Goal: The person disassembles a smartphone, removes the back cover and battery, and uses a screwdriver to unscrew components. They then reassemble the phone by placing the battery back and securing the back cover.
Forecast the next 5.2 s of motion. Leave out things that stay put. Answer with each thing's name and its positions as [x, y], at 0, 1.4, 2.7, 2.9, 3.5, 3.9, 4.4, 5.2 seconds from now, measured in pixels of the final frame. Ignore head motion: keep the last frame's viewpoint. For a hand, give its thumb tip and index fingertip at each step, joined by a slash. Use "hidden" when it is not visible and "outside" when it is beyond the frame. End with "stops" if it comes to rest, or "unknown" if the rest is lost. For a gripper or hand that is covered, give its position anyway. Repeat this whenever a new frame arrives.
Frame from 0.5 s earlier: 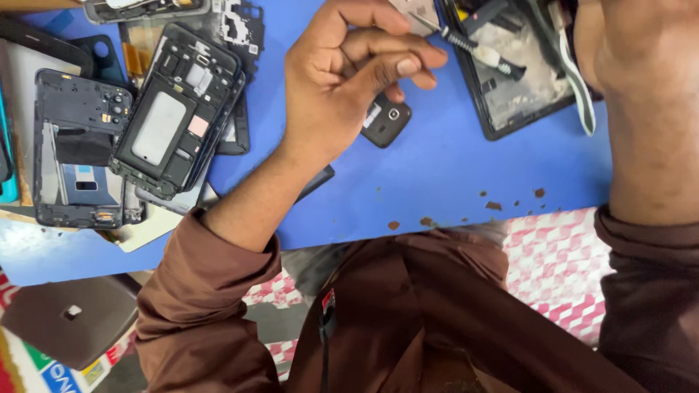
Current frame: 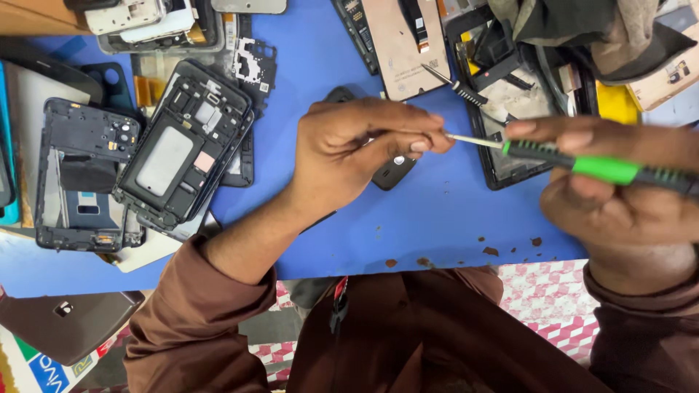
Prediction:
green and black screwdriver: [595, 166] [573, 181] [577, 135] [577, 137] [573, 143] [569, 164] [564, 171] [577, 163]
left hand: [421, 136]/[431, 120] [426, 157]/[431, 136] [427, 156]/[431, 143] [425, 152]/[426, 139] [424, 151]/[429, 139] [422, 150]/[424, 139] [421, 149]/[422, 135] [436, 154]/[437, 138]
right hand: [557, 176]/[560, 159] [552, 188]/[550, 160] [584, 150]/[677, 87] [583, 154]/[678, 95] [572, 164]/[639, 104] [548, 172]/[569, 139] [541, 173]/[541, 147] [551, 183]/[527, 148]

